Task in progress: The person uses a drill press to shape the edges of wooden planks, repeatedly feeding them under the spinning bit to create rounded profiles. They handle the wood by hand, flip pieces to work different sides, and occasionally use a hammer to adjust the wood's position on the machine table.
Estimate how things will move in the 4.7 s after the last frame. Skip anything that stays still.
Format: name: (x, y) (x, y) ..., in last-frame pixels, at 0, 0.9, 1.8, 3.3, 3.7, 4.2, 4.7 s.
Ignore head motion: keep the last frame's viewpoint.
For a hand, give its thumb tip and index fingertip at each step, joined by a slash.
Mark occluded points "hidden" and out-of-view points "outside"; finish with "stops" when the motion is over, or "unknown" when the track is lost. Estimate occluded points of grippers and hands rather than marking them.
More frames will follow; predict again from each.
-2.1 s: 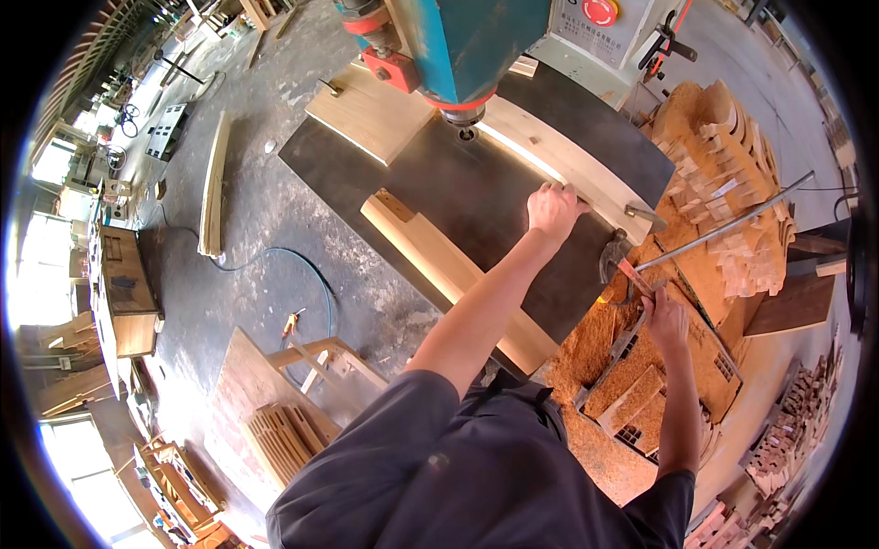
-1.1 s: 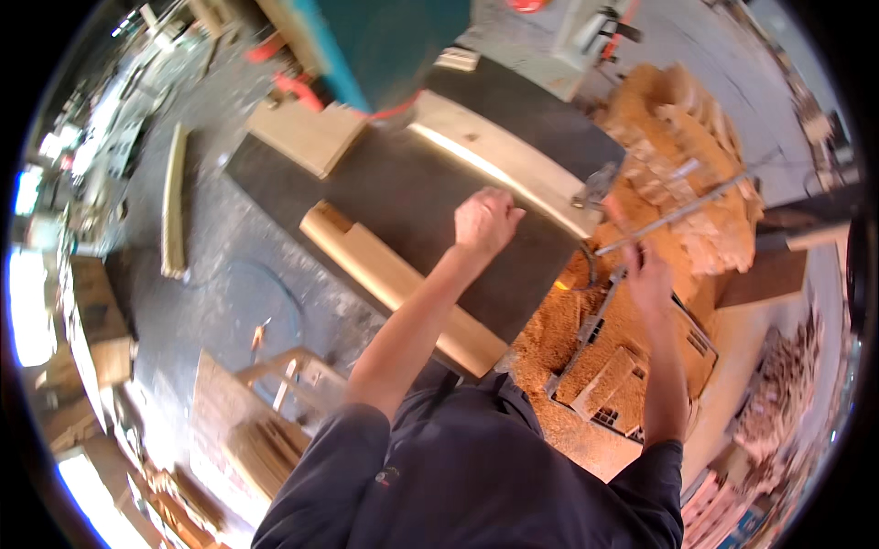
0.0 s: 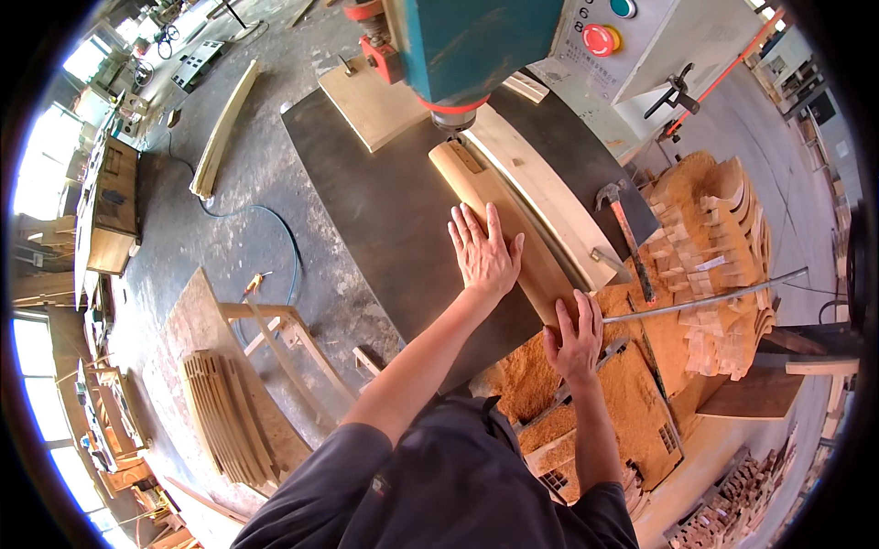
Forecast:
notched curved wooden plank: (511, 231) (510, 211) (495, 192) (530, 255) (538, 287) (512, 292) (472, 311)
left hand: (518, 236)/(485, 205) (513, 217)/(482, 188) (494, 197)/(463, 167) (509, 280)/(493, 240) (485, 237)/(485, 224) (461, 262)/(467, 227) (402, 236)/(406, 220)
right hand: (549, 329)/(560, 303) (552, 298)/(553, 274) (534, 277)/(535, 251) (577, 350)/(601, 307) (622, 375)/(636, 366) (619, 401)/(639, 398) (580, 417)/(600, 414)

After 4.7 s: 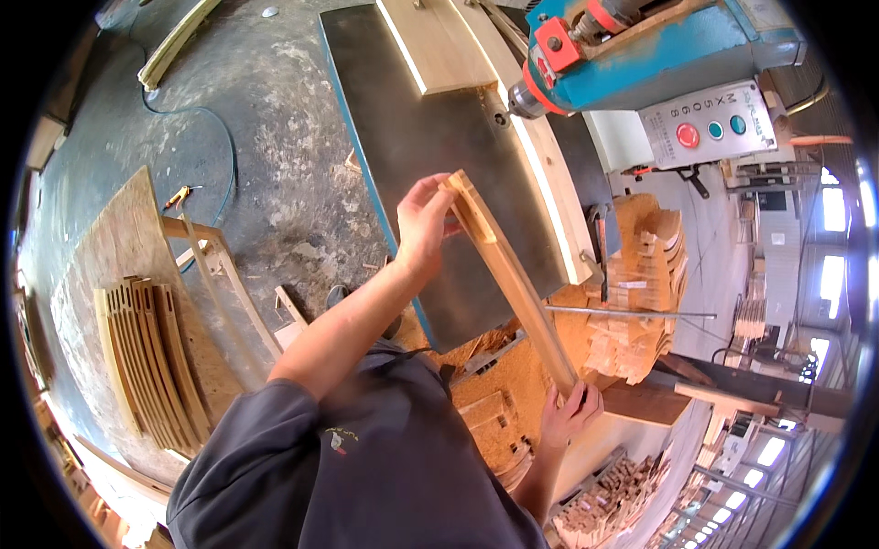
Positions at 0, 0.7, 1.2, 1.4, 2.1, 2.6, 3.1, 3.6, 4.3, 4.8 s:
notched curved wooden plank: (515, 281) (481, 270) (468, 258) (453, 250) (452, 253) (452, 253) (452, 253) (452, 253) (482, 246) (526, 238)
red-handled claw hammer: (602, 251) (602, 251) (602, 251) (598, 241) (558, 327) (551, 316) (563, 313) (609, 279) (598, 251) (598, 251)
left hand: (453, 193)/(454, 177) (446, 239)/(437, 203) (481, 278)/(488, 266) (467, 265)/(473, 254) (546, 238)/(569, 221) (549, 238)/(568, 222) (548, 236)/(568, 223) (519, 235)/(538, 221) (472, 269)/(470, 227) (520, 225)/(501, 192)
right hand: (559, 383)/(584, 380) (494, 369)/(525, 336) (600, 289)/(613, 281) (589, 272)/(594, 267) (545, 350)/(559, 334) (545, 339)/(555, 326) (550, 335)/(562, 322) (585, 292)/(592, 289) (497, 358)/(512, 336) (534, 329)/(544, 309)

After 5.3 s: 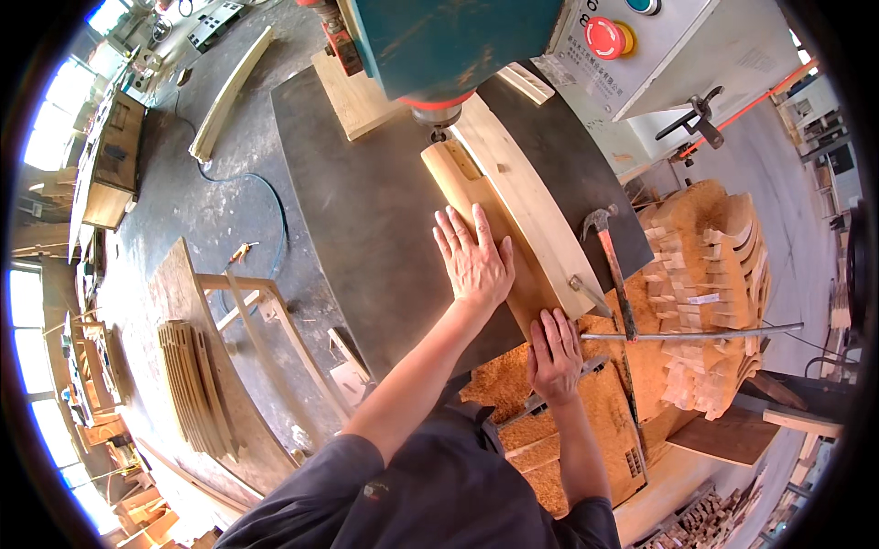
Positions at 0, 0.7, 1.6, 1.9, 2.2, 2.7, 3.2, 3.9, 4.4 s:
notched curved wooden plank: (497, 233) (478, 201) (476, 199) (474, 198) (478, 214) (505, 282) (525, 318) stops
left hand: (503, 238)/(468, 207) (470, 198)/(436, 169) (467, 195)/(432, 167) (461, 189)/(427, 161) (471, 205)/(436, 175) (463, 279)/(458, 247) (455, 277)/(472, 258) (468, 283)/(487, 266) (467, 283)/(470, 264)
right hand: (535, 343)/(538, 320) (508, 301)/(509, 275) (505, 298)/(506, 271) (499, 291)/(500, 265) (508, 310)/(510, 284) (547, 376)/(580, 341) (574, 403)/(602, 371) stops

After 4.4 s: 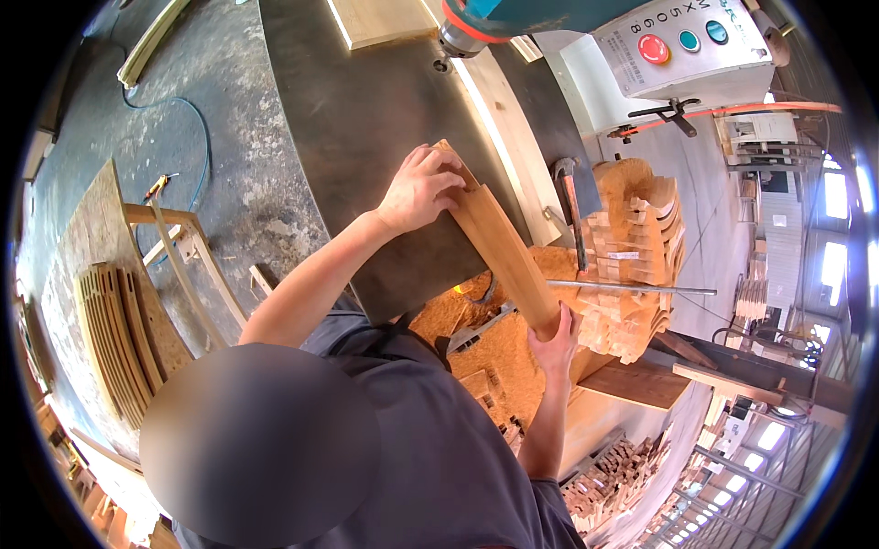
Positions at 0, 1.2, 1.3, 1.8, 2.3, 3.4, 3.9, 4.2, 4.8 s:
notched curved wooden plank: (501, 243) (393, 236) (388, 234) (390, 228) (390, 228) (390, 228) (426, 208) (483, 189) (472, 152)
red-handled claw hammer: (574, 214) (567, 202) (559, 203) (541, 298) (520, 286) (586, 245) (581, 212) stops
left hand: (450, 205)/(460, 185) (351, 156)/(364, 143) (350, 152)/(358, 138) (508, 202)/(513, 184) (510, 205)/(509, 187) (498, 197)/(498, 187) (419, 186)/(387, 155) (476, 169)/(449, 138) (461, 131)/(435, 101)
right hand: (534, 328)/(563, 301) (553, 244)/(574, 217) (549, 243)/(568, 216) (537, 321)/(550, 306) (528, 323)/(525, 289) (575, 275)/(589, 255) (484, 308)/(500, 277) (500, 293)/(512, 271) (490, 245)/(498, 220)

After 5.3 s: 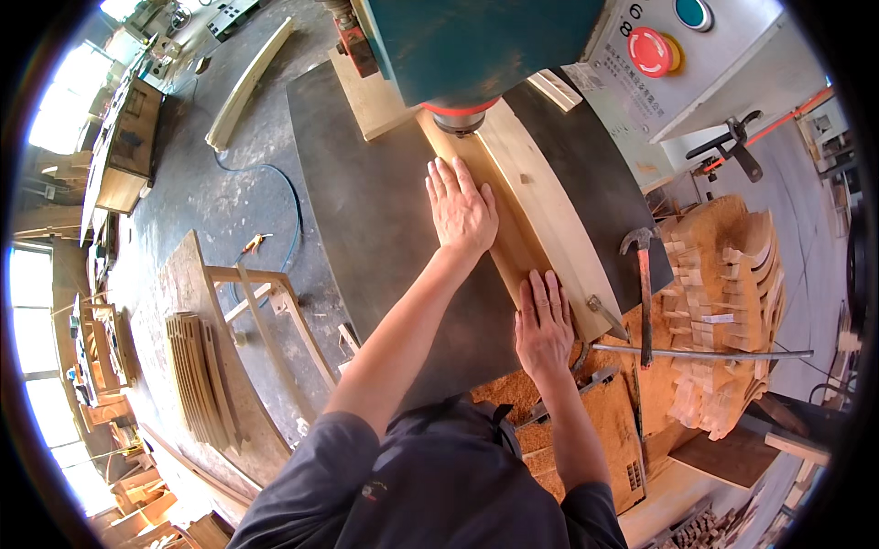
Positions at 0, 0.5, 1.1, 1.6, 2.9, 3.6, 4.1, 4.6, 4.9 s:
notched curved wooden plank: (497, 206) (500, 218) (535, 304) (539, 308) (496, 212) (489, 203) (492, 202) (511, 239) (528, 282)
left hand: (483, 186)/(453, 158) (491, 201)/(458, 171) (466, 245)/(497, 219) (475, 242)/(493, 216) (488, 216)/(463, 175) (491, 219)/(465, 175) (494, 215)/(465, 174) (512, 256)/(484, 211) (508, 328)/(492, 285)
right hand: (520, 312)/(526, 282) (526, 326)/(533, 295) (566, 398)/(565, 380) (566, 400)/(572, 378) (534, 325)/(547, 309) (540, 331)/(552, 310) (540, 330)/(553, 305) (550, 363)/(563, 341) (568, 401)/(575, 383)

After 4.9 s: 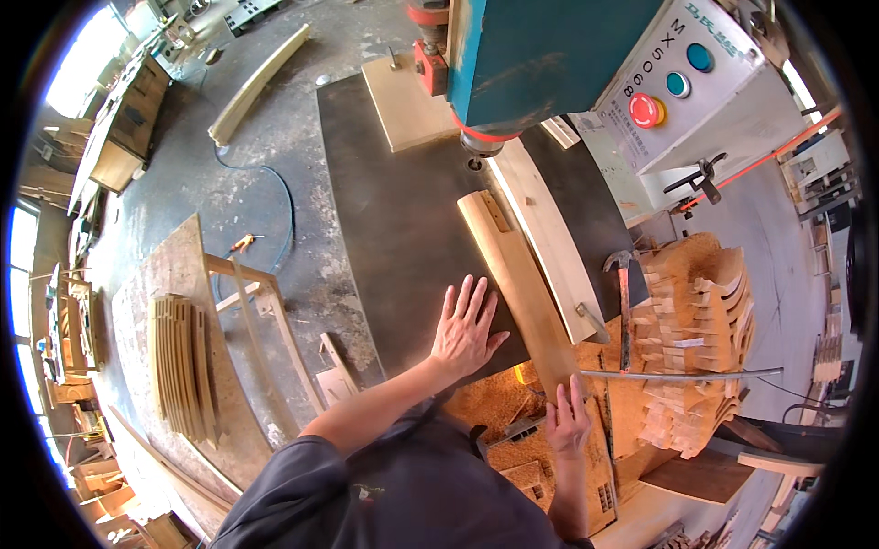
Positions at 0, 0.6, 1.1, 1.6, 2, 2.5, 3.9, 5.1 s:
red-handled claw hammer: (624, 306) (624, 301) (483, 385) (390, 214) (382, 192) (386, 192) (343, 190) (376, 209)
left hand: (502, 331)/(491, 290) (373, 181)/(364, 157) (368, 100)/(351, 78) (378, 94)/(381, 81) stops
right hand: (553, 401)/(560, 385) (621, 326)/(633, 309) (470, 407)/(471, 399) (375, 225)/(374, 220) (370, 200)/(367, 199) (375, 204)/(369, 203) (329, 210)/(335, 220) (370, 227)/(379, 239)

